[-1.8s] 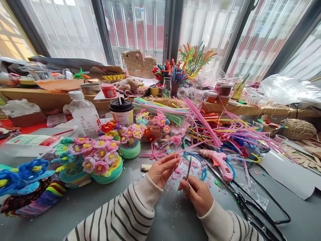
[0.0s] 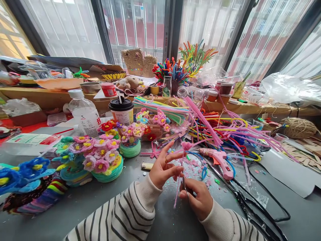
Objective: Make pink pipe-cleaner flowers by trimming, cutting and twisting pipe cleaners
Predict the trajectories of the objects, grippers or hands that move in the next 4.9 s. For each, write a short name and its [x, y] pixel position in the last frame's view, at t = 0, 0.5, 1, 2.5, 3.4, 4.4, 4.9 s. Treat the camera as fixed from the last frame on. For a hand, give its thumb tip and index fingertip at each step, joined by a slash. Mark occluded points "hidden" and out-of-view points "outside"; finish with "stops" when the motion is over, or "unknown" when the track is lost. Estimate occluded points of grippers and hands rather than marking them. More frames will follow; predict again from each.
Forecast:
small silver scissors: [184, 183] [184, 183] [185, 182] [185, 173] [201, 165] [190, 193] [190, 193]
pink pipe-cleaner flower with stem: [186, 147] [187, 148] [187, 148] [192, 149] [165, 134] [190, 153] [191, 159]
left hand: [182, 168]/[172, 142] [182, 169]/[173, 142] [183, 171]/[174, 142] [179, 163]/[171, 142] [167, 152]/[165, 149] [182, 169]/[183, 166] [189, 197]/[186, 194]
right hand: [179, 192]/[185, 200] [181, 194]/[186, 201] [184, 196]/[185, 202] [184, 186]/[182, 195] [194, 170]/[196, 173] [183, 158]/[181, 161] [189, 163]/[186, 169]

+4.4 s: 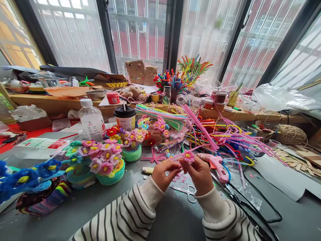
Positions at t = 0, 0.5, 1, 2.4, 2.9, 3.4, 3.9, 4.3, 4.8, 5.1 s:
pink pipe-cleaner flower with stem: [188, 157] [188, 161] [183, 112] [152, 122] [156, 123] [160, 124] stops
left hand: [181, 171]/[182, 169] [186, 196]/[184, 195] [165, 152]/[163, 163] [164, 154]/[161, 166] [165, 155]/[160, 166] stops
right hand: [181, 161]/[179, 164] [187, 165]/[184, 171] [177, 117]/[176, 119] [149, 126]/[150, 122] [139, 134]/[141, 128] [189, 136]/[186, 136] [201, 124]/[201, 125] [204, 120]/[204, 119] [201, 116]/[203, 116] [201, 116]/[202, 115]

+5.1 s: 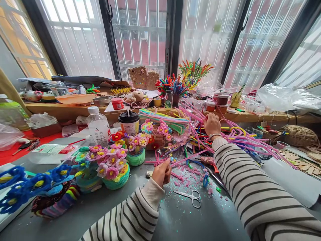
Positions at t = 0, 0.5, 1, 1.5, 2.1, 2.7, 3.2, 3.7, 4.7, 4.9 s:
small bunch of long pink pipe cleaners: [199, 116] [203, 119] [213, 114] [231, 98] [181, 155] [176, 160] [175, 155] [174, 156] stops
left hand: [170, 157]/[164, 171] [170, 158]/[164, 171] [171, 157]/[165, 171] [170, 157]/[166, 172] [171, 163]/[174, 153] [161, 155]/[167, 159] [154, 151]/[159, 155] [155, 152]/[160, 157] [159, 154]/[163, 159] [162, 156]/[165, 159]
right hand: [204, 120]/[204, 118] [200, 121]/[201, 121] [207, 115]/[208, 118] [224, 103]/[219, 106] [179, 154]/[178, 156] [193, 159]/[192, 161] [208, 153]/[207, 150] unknown

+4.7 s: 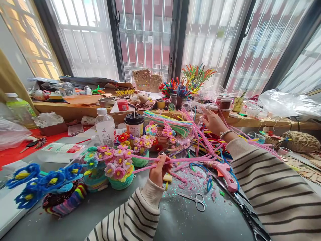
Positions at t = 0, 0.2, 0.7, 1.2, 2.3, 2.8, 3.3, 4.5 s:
small bunch of long pink pipe cleaners: [178, 161] [178, 159] [192, 169] [198, 164] [203, 166] [203, 163] [190, 165] [185, 171]
left hand: [165, 155]/[169, 161] [168, 157]/[171, 161] [181, 168]/[186, 171] [173, 163]/[172, 162] [178, 173]/[180, 163] [173, 168]/[174, 168] [173, 169]/[177, 166] [178, 175]/[182, 172]
right hand: [203, 118]/[199, 107] [212, 129]/[209, 122] [205, 165]/[197, 166] [210, 164]/[206, 166] [213, 165]/[208, 165] [226, 161]/[223, 161] [208, 169]/[204, 164] [190, 182]/[187, 175]

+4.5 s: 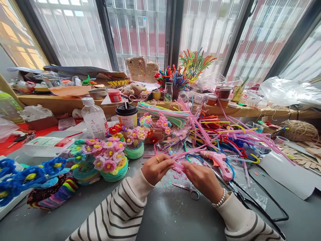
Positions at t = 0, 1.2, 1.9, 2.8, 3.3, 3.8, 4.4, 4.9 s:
left hand: [172, 167]/[176, 163] [171, 163]/[174, 161] [169, 159]/[170, 160] [168, 158]/[166, 159] [170, 162]/[173, 161] [169, 169]/[171, 171] [166, 165]/[171, 164] [169, 164]/[172, 161]
right hand: [184, 172]/[182, 166] [188, 171]/[178, 161] [186, 173]/[176, 165] [186, 173]/[177, 166] [187, 172]/[178, 166] [188, 173]/[179, 169] [189, 168]/[184, 166] [190, 168]/[188, 170]

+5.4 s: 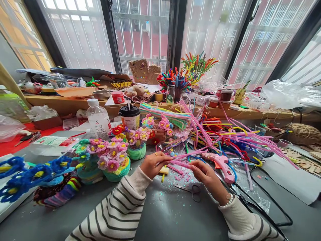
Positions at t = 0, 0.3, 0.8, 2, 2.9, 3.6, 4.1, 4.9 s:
small bunch of long pink pipe cleaners: [182, 161] [184, 159] [184, 158] [185, 162] [189, 164] [184, 161] stops
left hand: [168, 162]/[172, 159] [168, 161]/[171, 159] [167, 162]/[170, 158] [170, 163]/[170, 162] [176, 179]/[176, 181] [171, 162]/[170, 150] [170, 162]/[172, 155] [170, 163]/[173, 157]
right hand: [193, 167]/[190, 168] [202, 158]/[202, 156] [207, 156]/[201, 152] [206, 159]/[203, 154] [213, 151]/[210, 148] [206, 159]/[208, 156] stops

